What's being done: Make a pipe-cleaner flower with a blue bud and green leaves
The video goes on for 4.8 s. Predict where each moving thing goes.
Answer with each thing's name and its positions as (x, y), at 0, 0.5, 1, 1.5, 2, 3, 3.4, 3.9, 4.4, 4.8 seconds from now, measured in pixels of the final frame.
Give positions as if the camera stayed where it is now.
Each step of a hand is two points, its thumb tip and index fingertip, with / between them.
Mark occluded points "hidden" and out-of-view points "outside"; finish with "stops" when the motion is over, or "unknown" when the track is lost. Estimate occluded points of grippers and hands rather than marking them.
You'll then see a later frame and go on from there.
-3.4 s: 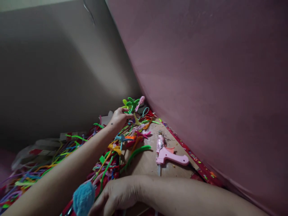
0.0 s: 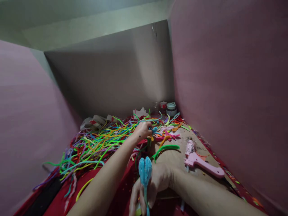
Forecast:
blue pipe-cleaner bud on a stem: (145, 172) (153, 136) (152, 136) (147, 135) (148, 137) (148, 136) (151, 137) (146, 135) stops
left hand: (153, 131)/(154, 129) (143, 123)/(143, 124) (139, 153)/(143, 152) (138, 155)/(136, 157) (138, 156)/(139, 156) (138, 153)/(137, 158) (139, 155)/(141, 158) (138, 154)/(138, 158) (139, 154)/(139, 162) (141, 155)/(140, 162)
right hand: (154, 213)/(139, 213) (142, 153)/(139, 151) (141, 149)/(139, 148) (138, 154)/(138, 151) (137, 155)/(140, 151) (138, 154)/(138, 154) (139, 153)/(140, 152) (137, 153)/(135, 156) (138, 154)/(138, 153) (138, 153)/(139, 149)

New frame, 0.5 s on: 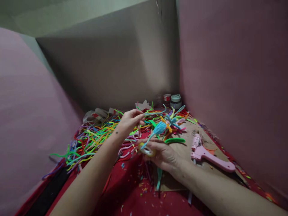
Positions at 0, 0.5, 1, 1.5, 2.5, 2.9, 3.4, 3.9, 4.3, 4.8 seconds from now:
blue pipe-cleaner bud on a stem: (159, 130) (157, 130) (152, 129) (153, 130) (154, 129) (157, 131) (151, 129) stops
left hand: (147, 116)/(147, 117) (144, 147)/(148, 146) (143, 149)/(141, 150) (142, 150)/(144, 150) (143, 147)/(142, 152) (144, 148)/(146, 152) (143, 147)/(143, 152) (144, 148)/(144, 155) (146, 149)/(145, 155) (145, 150)/(142, 157)
right hand: (148, 147)/(144, 145) (146, 142)/(143, 141) (143, 148)/(143, 145) (142, 149)/(145, 145) (144, 148)/(143, 148) (144, 147)/(145, 146) (142, 147)/(140, 150) (144, 148)/(143, 147) (143, 147)/(144, 143) (143, 149)/(142, 146)

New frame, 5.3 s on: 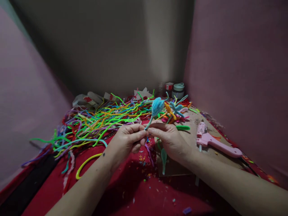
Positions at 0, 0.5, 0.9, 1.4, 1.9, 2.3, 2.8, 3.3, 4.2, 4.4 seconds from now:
blue pipe-cleaner bud on a stem: (157, 108) (159, 110) (161, 109) (161, 109) (154, 127) (153, 128) (149, 130) (168, 105) (160, 113) (158, 112)
orange pipe-cleaner flower: (169, 110) (169, 110) (169, 110) (169, 110) (169, 110) (179, 104) (179, 98) (171, 98) stops
left hand: (149, 132)/(147, 137) (149, 132)/(149, 138) (151, 132)/(150, 138) (150, 132)/(151, 137) (157, 121)/(156, 122) (171, 116)/(168, 118) (179, 114)/(173, 115) (152, 104)/(150, 108) (147, 133)/(146, 137) (147, 134)/(146, 138)
right hand: (149, 131)/(149, 133) (149, 131)/(149, 130) (150, 130)/(152, 130) (151, 129)/(154, 128) (153, 161)/(146, 159) (167, 164)/(153, 161) (163, 166)/(153, 164) (155, 123)/(157, 124) (148, 132)/(148, 131) (148, 133)/(150, 130)

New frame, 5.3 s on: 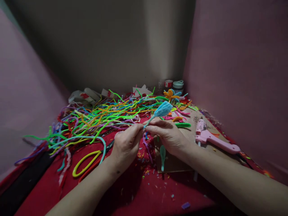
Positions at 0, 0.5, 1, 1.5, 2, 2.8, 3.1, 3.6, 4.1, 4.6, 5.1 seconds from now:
blue pipe-cleaner bud on a stem: (162, 110) (161, 107) (161, 106) (155, 104) (153, 104) (158, 107) (158, 105) (157, 104) (157, 105) (161, 107) (163, 109)
left hand: (144, 132)/(148, 131) (145, 131)/(147, 132) (146, 129)/(146, 132) (146, 130)/(146, 135) (147, 131)/(148, 139) (150, 131)/(149, 135) (150, 134)/(149, 137) (147, 130)/(148, 134) (147, 129)/(147, 134) (147, 129)/(146, 134) (149, 133)/(150, 132)

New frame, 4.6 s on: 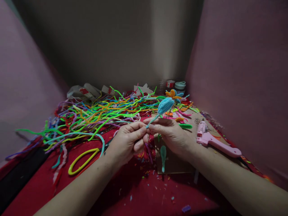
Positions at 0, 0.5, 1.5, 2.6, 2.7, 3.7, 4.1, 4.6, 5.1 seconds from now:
blue pipe-cleaner bud on a stem: (165, 106) (167, 109) (160, 106) (164, 104) (165, 104) (167, 111) (163, 106) (159, 104) (166, 104)
left hand: (150, 128)/(149, 133) (150, 133)/(151, 131) (150, 129)/(150, 136) (150, 129)/(151, 132) (150, 128)/(151, 132) (144, 135)/(152, 133) (148, 129)/(150, 134) (149, 130)/(151, 132) (151, 130)/(149, 127)
right hand: (150, 127)/(149, 125) (151, 126)/(152, 127) (149, 128)/(146, 125) (151, 125)/(152, 126) (151, 125)/(152, 127) (150, 128)/(152, 130) (149, 126)/(148, 127) (151, 126)/(145, 125) (153, 123)/(155, 124)

